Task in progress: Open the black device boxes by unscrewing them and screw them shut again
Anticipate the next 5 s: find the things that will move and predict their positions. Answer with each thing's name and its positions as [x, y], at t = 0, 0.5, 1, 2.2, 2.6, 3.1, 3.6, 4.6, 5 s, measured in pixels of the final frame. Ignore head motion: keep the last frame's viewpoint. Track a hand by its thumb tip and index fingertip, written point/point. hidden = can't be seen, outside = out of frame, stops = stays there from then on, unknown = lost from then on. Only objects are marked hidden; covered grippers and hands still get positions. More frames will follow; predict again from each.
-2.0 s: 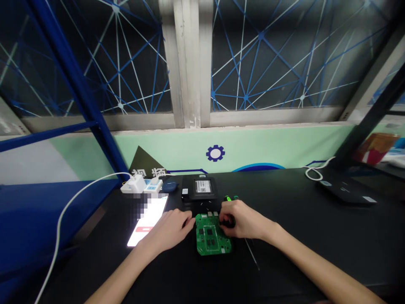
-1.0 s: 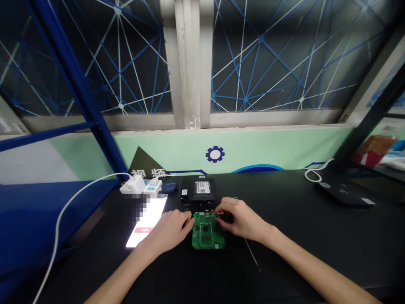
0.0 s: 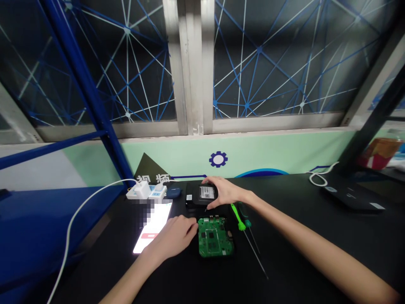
black box cover with white label: [206, 193] [211, 194] [220, 221] [215, 234] stops
bright green and black screwdriver: [242, 226] [242, 226] [242, 226] [242, 226] [242, 226] [242, 226] [242, 226] [241, 228] [244, 202]
left hand: [197, 223]/[191, 237] [197, 223]/[191, 238] [195, 223]/[190, 237] [195, 223]/[190, 237] [196, 222]/[190, 238] [202, 230]/[192, 238] [200, 231]/[195, 232] [201, 225]/[189, 238] [206, 236]/[199, 214]
right hand: [209, 210]/[204, 184] [215, 212]/[213, 186] [229, 244]/[224, 213] [221, 258]/[211, 220] [219, 258]/[210, 216] [219, 260]/[209, 218] [220, 261]/[209, 219] [236, 220]/[245, 225] [239, 191]/[244, 202]

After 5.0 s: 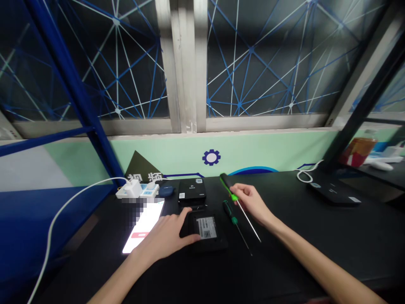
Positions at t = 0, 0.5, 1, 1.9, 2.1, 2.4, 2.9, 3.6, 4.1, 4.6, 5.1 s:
black box cover with white label: [207, 231] [209, 240] [209, 240] [207, 235] [207, 235] [207, 235] [206, 235] [207, 234] [206, 234] [206, 234] [202, 229]
bright green and black screwdriver: [234, 198] [241, 190] [232, 200] [230, 200] [227, 204] [225, 205] [225, 204] [225, 205] [225, 202] [224, 204] [241, 196]
left hand: [198, 233]/[191, 211] [201, 249]/[195, 222] [199, 256]/[194, 220] [191, 228]/[191, 216] [192, 229]/[192, 217] [192, 230]/[192, 217] [192, 230]/[194, 219] [192, 230]/[194, 222] [193, 229]/[196, 224] [192, 229]/[196, 224] [190, 225]/[193, 219]
right hand: [230, 188]/[234, 198] [238, 184]/[237, 190] [230, 191]/[229, 200] [229, 192]/[229, 201] [226, 195]/[226, 203] [224, 196]/[225, 205] [224, 195]/[225, 204] [223, 197]/[223, 204] [223, 196]/[223, 202] [222, 197]/[221, 203] [238, 184]/[239, 196]

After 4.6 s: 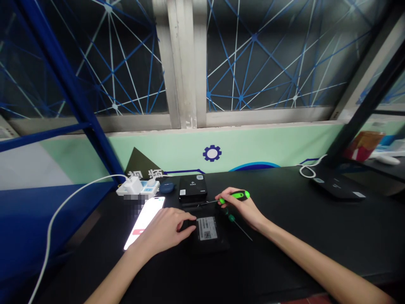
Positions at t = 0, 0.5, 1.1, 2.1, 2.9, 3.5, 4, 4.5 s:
black box cover with white label: [207, 231] [203, 225] [202, 225] [202, 225] [202, 225] [199, 221] stops
bright green and black screwdriver: [225, 200] [243, 192] [241, 195] [234, 196] [230, 196] [238, 198] [235, 204] [234, 205]
left hand: [193, 226]/[196, 220] [191, 221]/[194, 215] [191, 222]/[193, 215] [192, 222]/[193, 215] [191, 222]/[192, 216] [190, 221]/[190, 211] [190, 221]/[191, 213] [190, 220]/[182, 216]
right hand: [223, 193]/[222, 200] [239, 180]/[240, 192] [235, 185]/[238, 197] [230, 188]/[230, 196] [227, 190]/[227, 196] [237, 184]/[238, 195] [231, 190]/[234, 202] [230, 192]/[233, 204]

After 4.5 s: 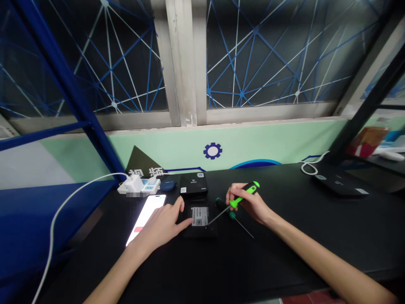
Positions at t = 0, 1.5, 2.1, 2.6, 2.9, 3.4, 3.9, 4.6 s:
bright green and black screwdriver: [235, 203] [233, 190] [213, 190] [220, 188] [219, 188] [216, 189] [219, 190] [215, 190]
left hand: [191, 218]/[183, 214] [198, 223]/[197, 202] [198, 233]/[195, 204] [200, 232]/[195, 204] [200, 231]/[195, 204] [197, 224]/[195, 204] stops
right hand: [231, 190]/[235, 201] [222, 183]/[230, 192] [213, 201]/[214, 200] [215, 200]/[217, 198] [217, 196]/[213, 196] [213, 197]/[215, 199] [213, 199]/[221, 199] [212, 198]/[217, 199]

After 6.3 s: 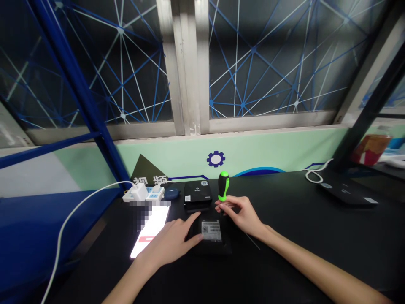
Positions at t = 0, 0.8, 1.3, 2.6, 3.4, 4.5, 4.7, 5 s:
bright green and black screwdriver: [222, 197] [220, 197] [221, 196] [230, 193] [232, 189] [227, 193] [223, 196] [219, 196]
left hand: [202, 234]/[199, 212] [202, 234]/[199, 212] [201, 234]/[199, 212] [199, 229]/[194, 222] [193, 228]/[181, 238] [197, 226]/[195, 213] stops
right hand: [220, 205]/[217, 206] [219, 205]/[217, 207] [219, 206]/[215, 205] [224, 201]/[222, 202] [226, 198]/[226, 199] [222, 201]/[220, 202] [220, 202]/[218, 205] [216, 203]/[215, 206]

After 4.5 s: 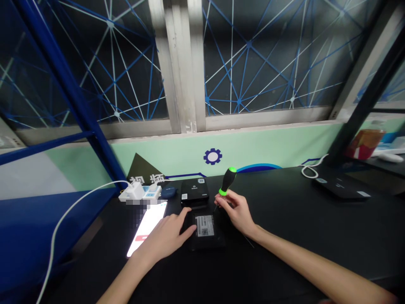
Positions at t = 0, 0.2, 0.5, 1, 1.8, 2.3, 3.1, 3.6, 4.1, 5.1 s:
bright green and black screwdriver: [223, 191] [220, 194] [215, 194] stops
right hand: [218, 200]/[216, 201] [216, 201]/[214, 203] [212, 202]/[212, 204] [213, 203]/[213, 205] [213, 203]/[213, 204] [213, 205]/[215, 204] [214, 203]/[211, 203] [212, 205]/[215, 209] stops

